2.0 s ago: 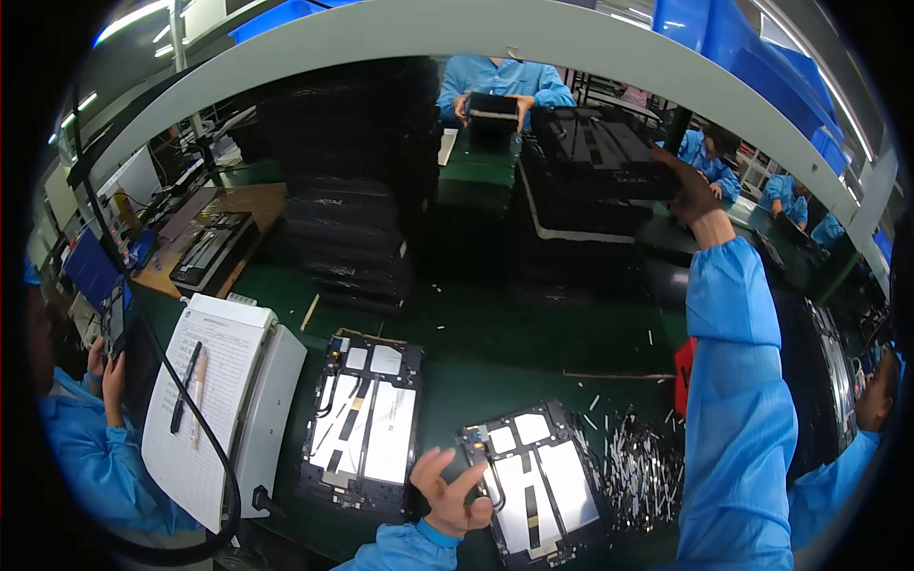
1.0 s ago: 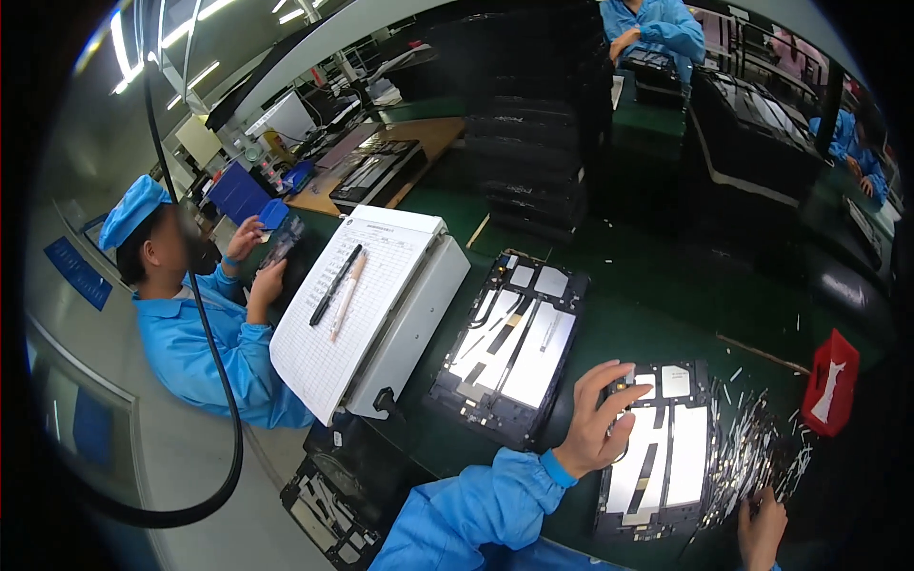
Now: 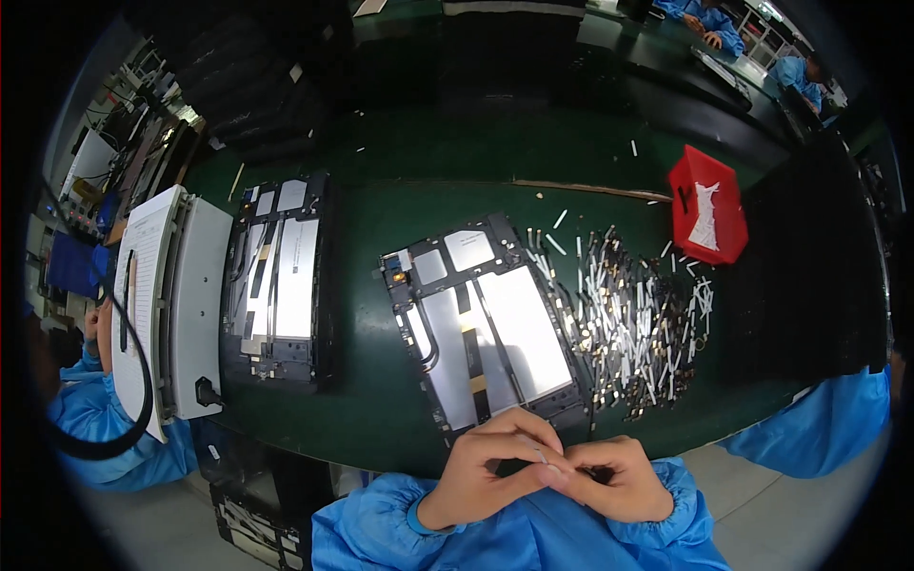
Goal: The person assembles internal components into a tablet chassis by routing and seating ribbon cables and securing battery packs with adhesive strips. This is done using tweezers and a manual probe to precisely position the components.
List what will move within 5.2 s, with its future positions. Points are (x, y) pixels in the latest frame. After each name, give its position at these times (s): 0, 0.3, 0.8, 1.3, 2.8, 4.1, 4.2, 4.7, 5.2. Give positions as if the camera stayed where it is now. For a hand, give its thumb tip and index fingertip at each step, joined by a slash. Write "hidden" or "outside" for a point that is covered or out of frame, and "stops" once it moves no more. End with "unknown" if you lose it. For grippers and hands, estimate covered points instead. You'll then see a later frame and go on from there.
thin black ribbon cable: (550, 454) (516, 457) (549, 411) (523, 391) (471, 358) (456, 463) (453, 466) (451, 440) (450, 413)
white adhesive backing strip: hidden hidden hidden hidden hidden (454, 467) (448, 462) (729, 220) hidden
small black probe tool: hidden hidden hidden (513, 442) (471, 426) (487, 451) hidden hidden hidden
left hand: (556, 477)/(569, 455) (535, 499)/(539, 486) (451, 474)/(445, 431) (427, 469)/(442, 454) (437, 428)/(439, 412) (447, 468)/(449, 447) (443, 468)/(445, 446) (450, 435)/(450, 427) (457, 401)/(460, 387)
right hand: (549, 489)/(541, 476) (532, 515)/(524, 501) (513, 427)/(510, 420) (483, 428)/(485, 421) (471, 435)/(468, 416) (462, 451)/(448, 434) (463, 456)/(449, 435) (743, 219)/(742, 210) (537, 447)/(506, 420)

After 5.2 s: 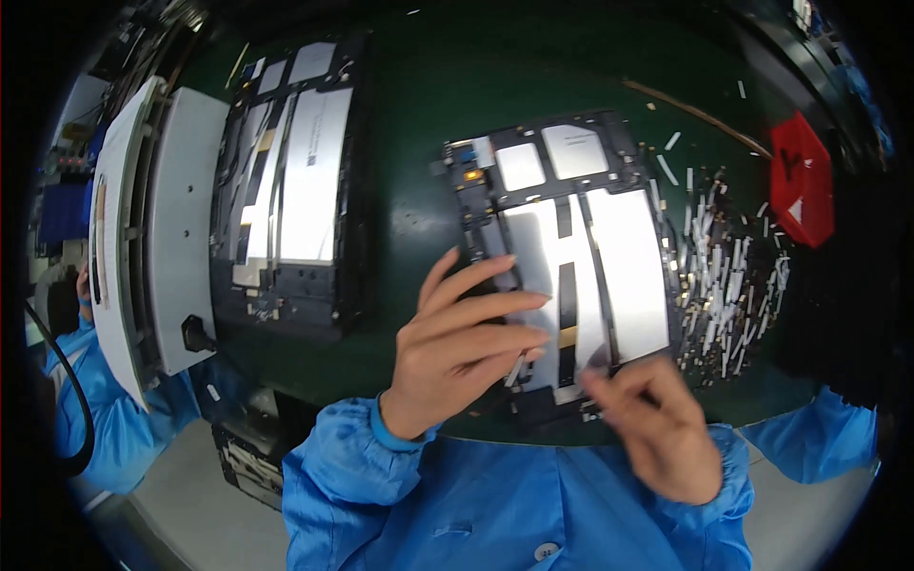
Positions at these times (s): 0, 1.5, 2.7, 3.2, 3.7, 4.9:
thin black ribbon cable: (517, 368) (535, 340) (543, 278) (539, 286) (522, 278) hidden
left hand: (529, 353)/(539, 338) (536, 313)/(545, 301) (527, 435)/(527, 332) (530, 309)/(537, 257) (518, 365)/(472, 301) (594, 175)/(572, 104)
right hand: (615, 418)/(591, 386) (553, 407)/(538, 384) (552, 413)/(547, 391) (517, 462)/(534, 385) (642, 324)/(667, 282) unknown

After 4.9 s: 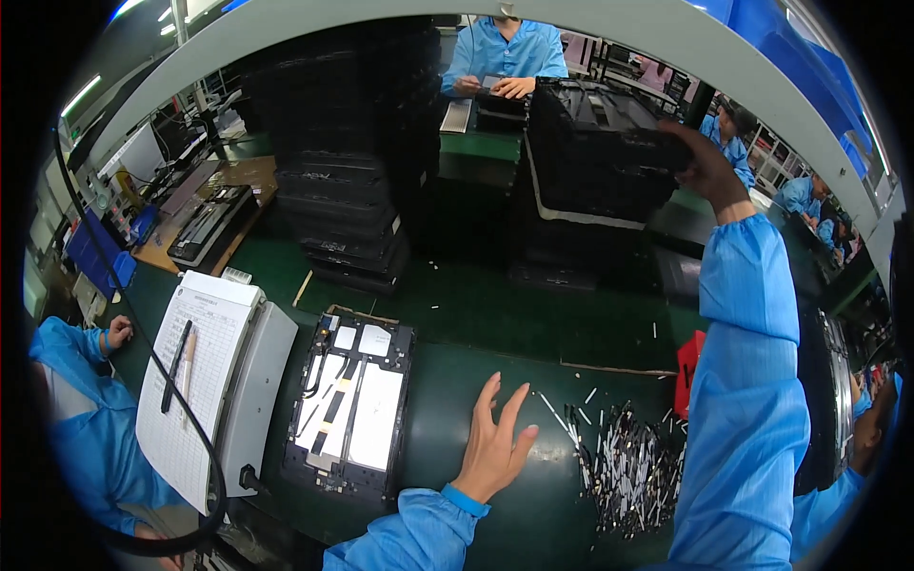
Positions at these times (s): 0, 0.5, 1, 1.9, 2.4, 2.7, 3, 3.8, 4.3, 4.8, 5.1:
stack of tablet chassis: (831, 393) (831, 393) (831, 393) (816, 397) (814, 391) (819, 383) (828, 402) (512, 488) (524, 484) stops
left hand: (535, 427)/(526, 387) (527, 423)/(525, 395) (505, 402)/(509, 384) (836, 426)/(773, 393) (831, 424)/(773, 384) (833, 419)/(777, 378) (832, 436)/(800, 378) (388, 544)/(406, 525) (399, 530)/(432, 503) (345, 553)/(355, 492) outside
right hand: (673, 128)/(662, 131) (688, 144)/(680, 151) unknown

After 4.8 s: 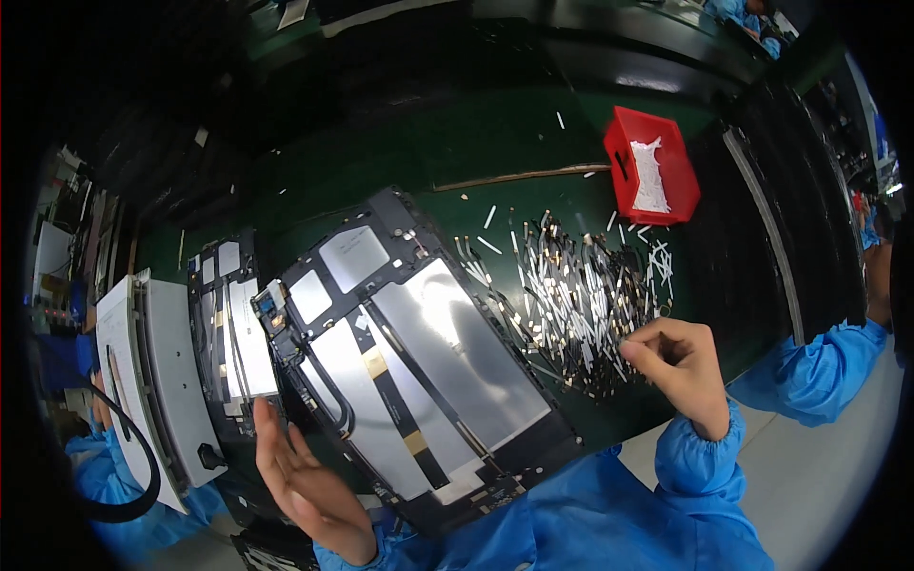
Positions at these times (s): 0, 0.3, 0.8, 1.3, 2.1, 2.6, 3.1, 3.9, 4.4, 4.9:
thin black ribbon cable: hidden hidden (537, 525) (480, 471) (479, 442) (478, 424) (455, 402) (415, 415) (380, 546) (373, 543)
white adhesive backing strip: hidden hidden hidden hidden hidden hidden hidden hidden (380, 545) (505, 421)
small black probe tool: hidden hidden (531, 519) (464, 491) (449, 492) (440, 492) (423, 501) (419, 502) (422, 531) (457, 560)
left hand: (250, 504)/(230, 433) (488, 561)/(476, 521) (375, 545)/(384, 502) outside/(395, 505) (362, 552)/(404, 517) (413, 492)/(381, 488) (394, 489)/(395, 487) (412, 490)/(391, 500) (400, 522)/(387, 517) (421, 533)/(407, 522)
right hand: (626, 353)/(627, 355) (524, 549)/(520, 537) (471, 523)/(468, 507) (441, 486)/(433, 475) (446, 491)/(424, 480) (437, 494)/(428, 479) (437, 506)/(419, 485) (427, 504)/(411, 485) (415, 523)/(396, 499) (426, 554)/(401, 547)

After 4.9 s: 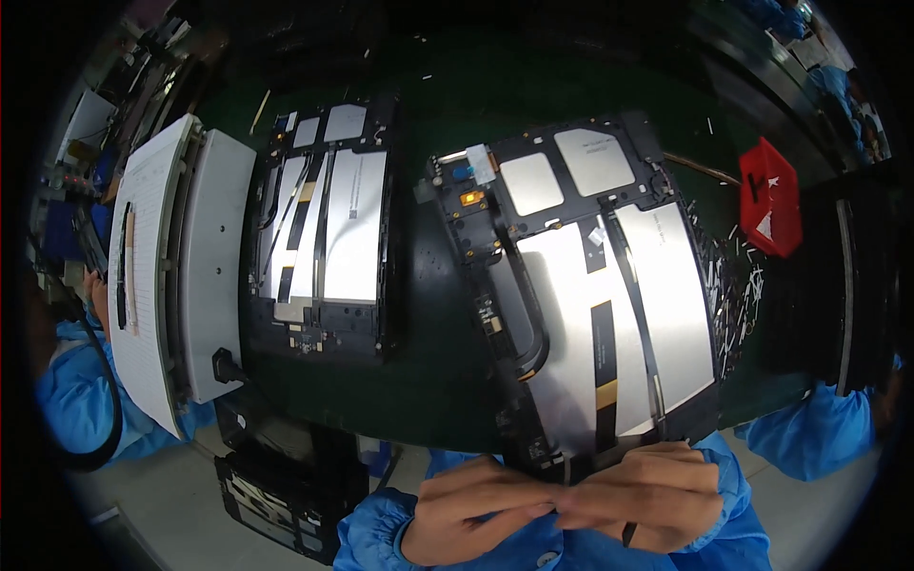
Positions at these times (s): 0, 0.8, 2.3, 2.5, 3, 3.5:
thin black ribbon cable: (507, 520) (516, 515) (452, 526) (486, 491) (547, 433) (571, 421)
white adhesive backing strip: (697, 384) (806, 211) hidden hidden hidden hidden
left hand: (530, 505)/(515, 491) (550, 488)/(537, 482) (543, 493)/(490, 466) (562, 458)/(562, 435) (569, 428)/(555, 407) (592, 405)/(592, 381)
right hand: (573, 532)/(562, 525) (823, 228)/(824, 215) (831, 253)/(835, 229) (768, 409)/(773, 343) (583, 465)/(577, 455) (589, 464)/(571, 456)

